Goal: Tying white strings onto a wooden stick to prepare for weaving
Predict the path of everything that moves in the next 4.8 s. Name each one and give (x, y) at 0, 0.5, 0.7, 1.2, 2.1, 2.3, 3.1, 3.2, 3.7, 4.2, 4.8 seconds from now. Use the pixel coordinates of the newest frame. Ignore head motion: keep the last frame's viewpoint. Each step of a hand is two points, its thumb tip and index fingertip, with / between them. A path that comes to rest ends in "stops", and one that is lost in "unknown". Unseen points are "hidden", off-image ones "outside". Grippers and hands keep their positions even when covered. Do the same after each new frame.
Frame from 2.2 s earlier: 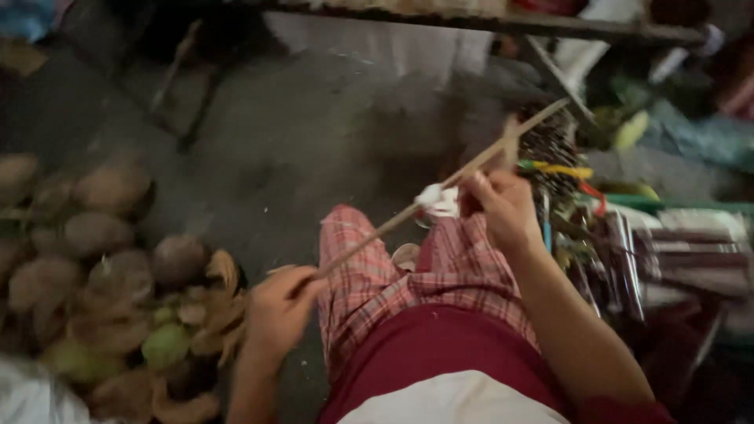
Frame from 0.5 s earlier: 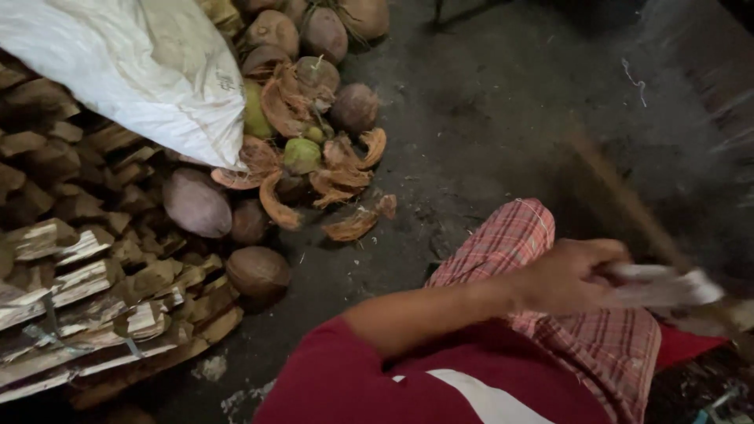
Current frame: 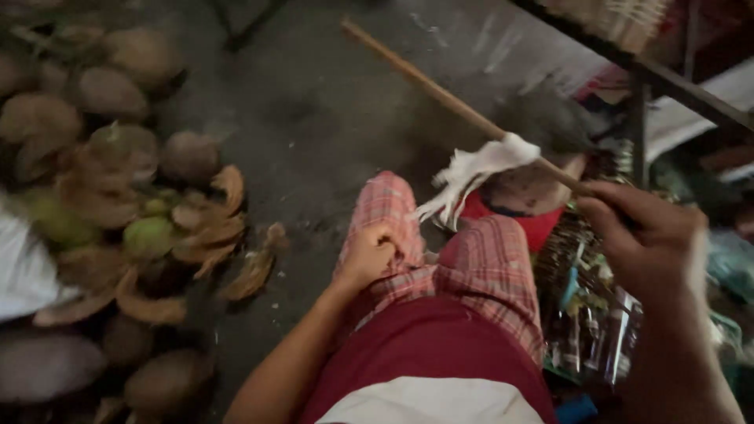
long thin wooden stick: (501, 135) (434, 328) (435, 350) (429, 356) (516, 235) (517, 232) (519, 198) (528, 203) (438, 213) (433, 211) (423, 213)
bundle of white strings: (474, 172) (409, 274) (385, 263) (382, 274) (475, 261) (499, 258) (512, 247) (514, 244) (487, 230) (496, 226) (483, 231)
left hand: (384, 251)/(403, 250) (435, 226)/(448, 223) (395, 187)/(390, 200) (382, 171)/(389, 172) unknown
right hand: (582, 200)/(582, 188) (477, 323)/(476, 312) (473, 347)/(472, 333) (476, 343)/(472, 338) (611, 258)/(600, 258) (597, 250)/(593, 241) (578, 225)/(566, 223) (529, 223)/(520, 216) (499, 228)/(503, 220) (509, 235)/(514, 233) (515, 220)/(514, 224)

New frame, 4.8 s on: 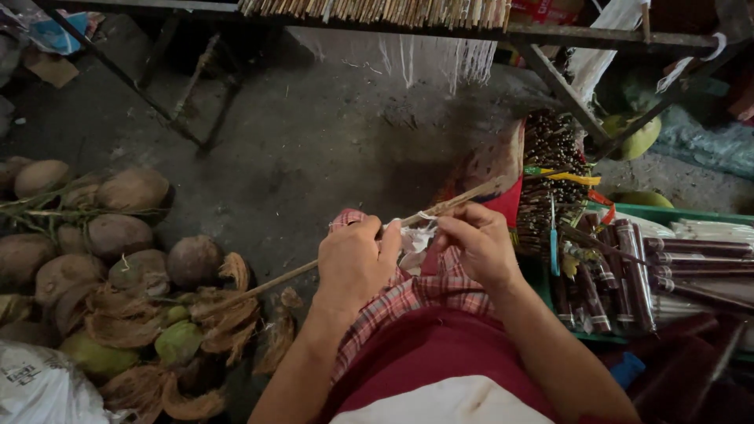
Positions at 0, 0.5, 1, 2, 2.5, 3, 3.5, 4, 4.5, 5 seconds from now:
long thin wooden stick: (351, 247) (352, 247) (351, 249) (350, 255) (348, 256) (345, 258) (340, 259) (335, 256) (332, 254) (349, 260)
bundle of white strings: (413, 241) (405, 247) (407, 240) (404, 247) (404, 246) (402, 250) (400, 249) (396, 245) (390, 245) (410, 258)
left hand: (401, 233)/(379, 250) (410, 232)/(378, 250) (407, 235)/(379, 254) (408, 231)/(377, 253) (406, 235)/(377, 254) (397, 238)/(379, 256) (384, 242)/(378, 238) (389, 239)/(373, 235) (383, 237)/(369, 232) (404, 243)/(398, 238)
right hand: (440, 220)/(441, 223) (431, 224)/(424, 228) (447, 214)/(447, 213) (423, 229)/(421, 233) (442, 213)/(435, 218) (403, 255)/(409, 243) (423, 233)/(425, 232) (441, 212)/(433, 229) (435, 219)/(432, 223) (466, 228)/(465, 238)

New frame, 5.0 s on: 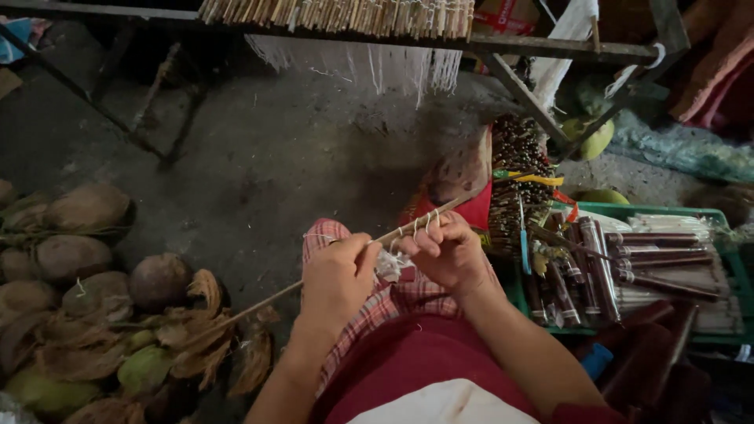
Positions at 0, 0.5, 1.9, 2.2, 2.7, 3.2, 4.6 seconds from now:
long thin wooden stick: (325, 270) (308, 248) (308, 251) (310, 250) (304, 240) (334, 232) (390, 215)
bundle of white strings: (388, 264) (365, 248) (353, 250) (355, 248) (357, 255) (366, 249) (369, 252)
left hand: (381, 249)/(375, 244) (350, 234)/(343, 215) (350, 233)/(348, 227) (351, 231)/(349, 225) (347, 222)/(344, 219) (358, 229)/(352, 222) (359, 245)/(339, 266)
right hand: (441, 231)/(440, 241) (437, 225)/(432, 234) (406, 225)/(405, 189) (389, 229)/(386, 204) (387, 252)/(394, 251) (384, 197)/(382, 200) (392, 224)/(390, 226)

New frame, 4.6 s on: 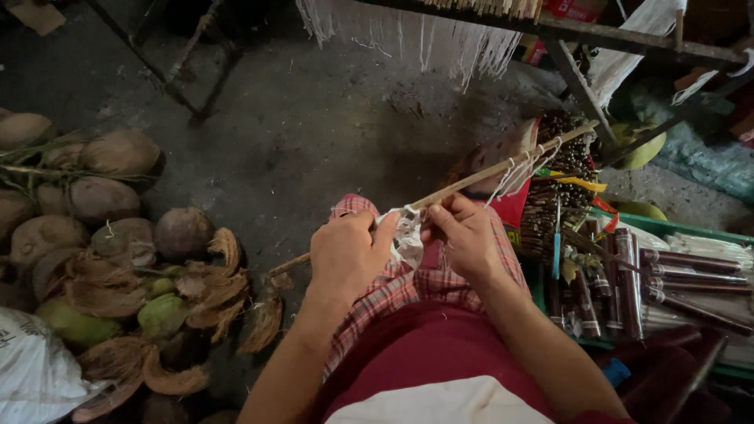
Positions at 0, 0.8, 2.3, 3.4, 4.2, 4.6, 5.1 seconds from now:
long thin wooden stick: (434, 198) (435, 192) (431, 180) (433, 192) (432, 193) (440, 195) (432, 193)
bundle of white strings: (405, 233) (399, 232) (389, 215) (387, 230) (392, 233) (395, 223) (397, 233)
left hand: (399, 224)/(373, 243) (406, 223)/(373, 236) (395, 211)/(362, 228) (404, 214)/(370, 231) stops
right hand: (432, 208)/(430, 209) (426, 216)/(420, 221) (419, 265)/(424, 253) (424, 207)/(423, 212) (426, 206)/(427, 212) (413, 213)/(417, 223) (431, 203)/(430, 215)

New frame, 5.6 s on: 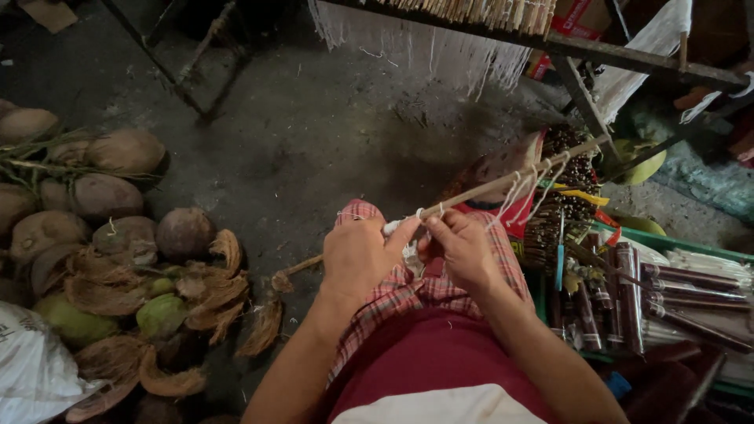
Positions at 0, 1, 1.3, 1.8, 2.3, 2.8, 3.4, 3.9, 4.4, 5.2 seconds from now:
long thin wooden stick: (445, 205) (441, 208) (439, 203) (448, 205) (449, 204) (443, 201) (430, 213) (446, 213) (473, 212) (420, 187)
bundle of white strings: (406, 243) (408, 241) (406, 242) (406, 246) (405, 240) (406, 240) (404, 249) (407, 251) (417, 257) (384, 236)
left hand: (417, 228)/(384, 238) (418, 230)/(383, 240) (409, 227)/(381, 241) (420, 225)/(385, 240) (417, 227)/(384, 242) (410, 227)/(383, 241) (395, 228)/(380, 220) (401, 235)/(389, 213) (419, 234)/(404, 217) (383, 208)/(370, 211)
right hand: (431, 218)/(428, 225) (447, 207)/(440, 217) (441, 213)/(436, 223) (412, 236)/(419, 241) (417, 227)/(415, 227) (432, 220)/(435, 218) (441, 215)/(435, 219) (446, 222)/(444, 222) (475, 227)/(475, 236) (474, 223)/(470, 234)

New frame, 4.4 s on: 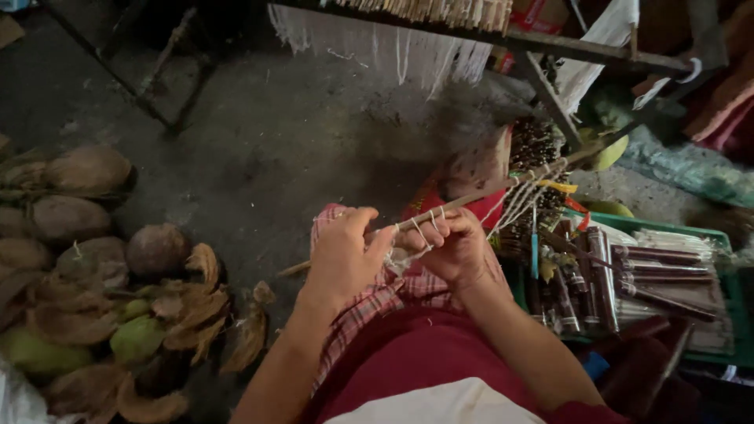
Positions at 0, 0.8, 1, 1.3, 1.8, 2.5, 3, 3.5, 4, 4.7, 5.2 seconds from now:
long thin wooden stick: (445, 208) (390, 188) (378, 174) (383, 174) (438, 176) (474, 165) (489, 172) (489, 160) (487, 158) (485, 173) (481, 178)
bundle of white strings: (394, 257) (358, 239) (343, 228) (349, 224) (363, 248) (371, 232) (384, 237) (378, 231) (376, 233) (372, 240) (379, 247)
left hand: (393, 234)/(378, 218) (355, 211)/(342, 215) (344, 196)/(332, 202) (341, 204)/(343, 188) (365, 220)/(360, 218) (366, 222)/(348, 237) (373, 222)/(345, 242) (381, 218)/(349, 233) (383, 216)/(351, 230) (385, 222)/(353, 236) (378, 226)/(355, 241)
right hand: (449, 223)/(449, 232) (449, 219)/(446, 230) (427, 220)/(425, 231) (389, 231)/(389, 230) (418, 178)/(414, 187) (448, 172)/(438, 173) (397, 223)/(398, 222) (398, 217)/(398, 217) (409, 209)/(408, 213) (383, 237)/(392, 235) (385, 232)/(390, 231)

